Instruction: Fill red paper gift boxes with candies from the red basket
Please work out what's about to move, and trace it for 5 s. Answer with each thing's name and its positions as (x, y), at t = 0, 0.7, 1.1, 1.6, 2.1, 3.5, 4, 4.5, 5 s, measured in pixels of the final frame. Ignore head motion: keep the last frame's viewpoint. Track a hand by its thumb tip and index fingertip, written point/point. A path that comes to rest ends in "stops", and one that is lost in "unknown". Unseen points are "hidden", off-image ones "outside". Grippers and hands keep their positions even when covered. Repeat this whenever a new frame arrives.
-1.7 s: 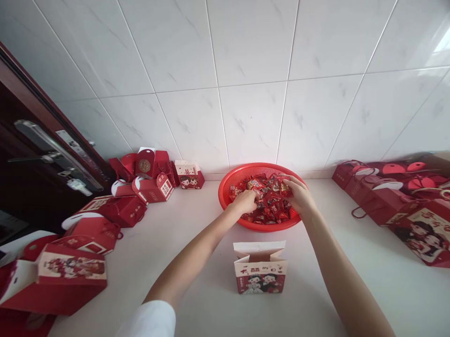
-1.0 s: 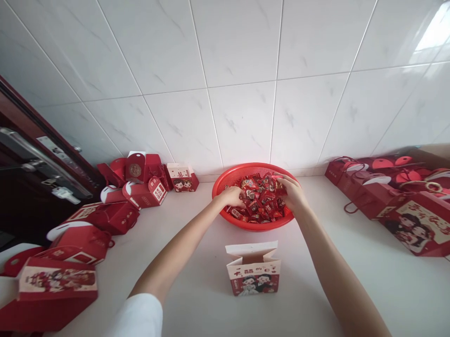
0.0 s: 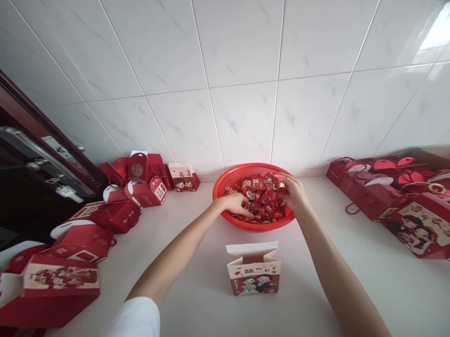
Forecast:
left hand: (252, 219)/(246, 216) (249, 217)/(253, 210) (255, 198)/(254, 194) (246, 191)/(247, 185) (246, 193)/(240, 174) (242, 189)/(245, 188) (241, 217)/(250, 212) (227, 194)/(235, 197) (234, 206)/(238, 202)

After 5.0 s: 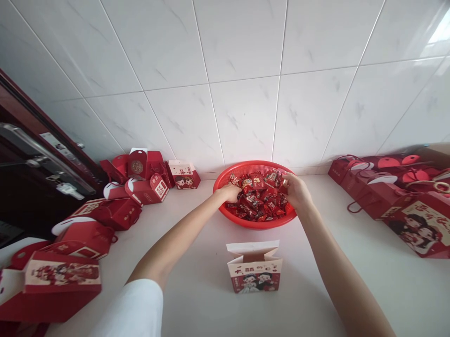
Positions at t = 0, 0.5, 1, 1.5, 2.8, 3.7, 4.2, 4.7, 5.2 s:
handful of red and pink wrapped candies: (283, 183) (283, 183) (283, 183) (283, 183) (283, 183) (282, 182) (271, 182) (268, 196) (269, 217)
red and gold wrapped candy: hidden hidden hidden hidden hidden (241, 190) (247, 187) (240, 199) (241, 207)
left hand: (234, 204)/(238, 200) (238, 205)/(240, 197) (240, 201)/(244, 199) (240, 195)/(248, 192) (230, 202)/(235, 200) (235, 200)/(242, 196) (252, 192)/(250, 179) (241, 200)/(242, 179) (247, 224)/(249, 190)
right hand: (280, 176)/(284, 178) (280, 177)/(282, 175) (280, 177)/(282, 175) (279, 177)/(281, 174) (279, 177)/(281, 175) (277, 177)/(281, 176) (273, 179)/(271, 174) (268, 189)/(269, 181) (268, 221)/(264, 197)

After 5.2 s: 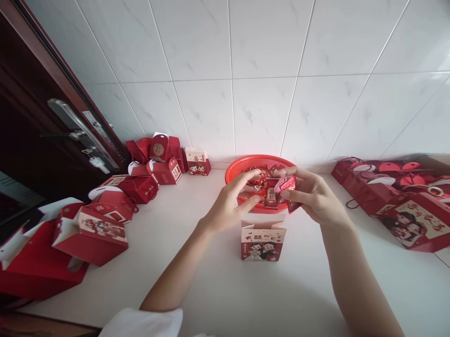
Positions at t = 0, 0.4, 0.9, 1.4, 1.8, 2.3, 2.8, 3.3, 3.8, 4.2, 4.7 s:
cream and red gift box with cartoon bride and groom: (262, 241) (262, 241) (265, 233) (266, 232) (265, 233) (266, 233) (266, 232) (266, 234) (257, 229) (250, 225) (262, 220)
handful of red and pink wrapped candies: (281, 190) (288, 204) (288, 201) (281, 203) (276, 212) (279, 209) (280, 202) (267, 218) hidden hidden hidden
red and gold wrapped candy: (256, 183) (262, 207) hidden hidden hidden hidden hidden hidden hidden hidden hidden
left hand: (260, 197)/(264, 171) (257, 218)/(262, 217) (265, 227)/(266, 209) (267, 233)/(267, 208) (265, 232)/(270, 207) (266, 231)/(270, 207) (265, 233)/(266, 208) (265, 232)/(269, 214) unknown
right hand: (280, 191)/(277, 176) (286, 206)/(279, 189) (283, 202)/(276, 188) (277, 209)/(271, 195) (275, 219)/(261, 208) (275, 210)/(266, 201) (270, 203)/(260, 200) (265, 216)/(256, 213) (278, 201)/(271, 196) (274, 194)/(267, 175) (271, 192)/(272, 196)

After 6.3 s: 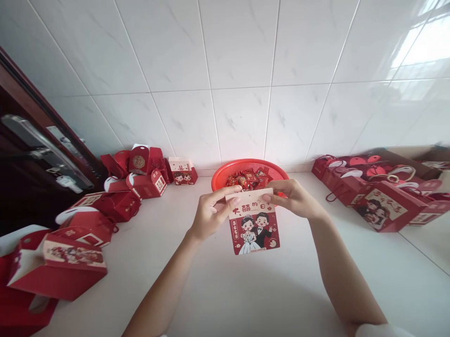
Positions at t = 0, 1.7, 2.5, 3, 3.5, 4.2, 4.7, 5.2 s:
cream and red gift box with cartoon bride and groom: (253, 223) (426, 238) hidden hidden hidden hidden hidden hidden
red gift box with illustrated cream panel: (65, 266) (65, 266) (65, 266) (118, 244) (152, 230) (250, 243) (251, 229) (245, 233)
left hand: (240, 199)/(241, 189) (253, 214)/(259, 217) (127, 193)/(130, 188) unknown
right hand: (262, 198)/(267, 205) outside (267, 253)/(275, 267) (272, 250)/(279, 263) (271, 251)/(278, 264) (264, 257)/(258, 232) (262, 246)/(259, 223) (258, 252)/(252, 223)

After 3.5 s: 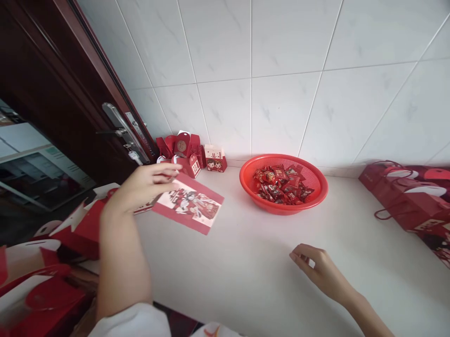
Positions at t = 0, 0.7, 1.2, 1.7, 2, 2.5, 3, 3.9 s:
red gift box with illustrated cream panel: (187, 203) (270, 238) (272, 224) (265, 227) (262, 230) stops
handful of red wrapped candies: hidden hidden hidden hidden hidden hidden (291, 174) (282, 189)
left hand: (187, 183)/(181, 170) (283, 225)/(296, 223) (267, 202)/(274, 196) (265, 210)/(256, 206) (264, 213)/(255, 209) (264, 191)/(264, 191) (268, 207)/(275, 189) (265, 198)/(276, 192)
right hand: (291, 251)/(296, 267) (283, 255)/(279, 229) (282, 244)/(281, 220) (277, 249)/(274, 219) (300, 212)/(291, 199) (284, 205)/(278, 193) (285, 175)/(286, 169) (286, 196)/(278, 192)

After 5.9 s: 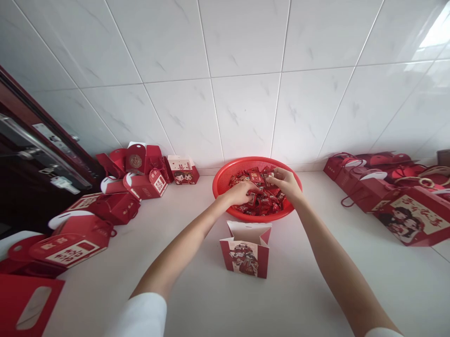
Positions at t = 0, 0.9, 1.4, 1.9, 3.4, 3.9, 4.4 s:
left hand: (250, 196)/(260, 192) (255, 182)/(256, 180) (244, 212)/(244, 210) (252, 204)/(253, 197) (244, 205)/(242, 200) (249, 193)/(249, 191) (247, 181)/(248, 189)
right hand: (265, 177)/(270, 178) (259, 184)/(261, 185) (265, 175)/(264, 173) (265, 175)/(265, 177) (267, 173)/(267, 176) stops

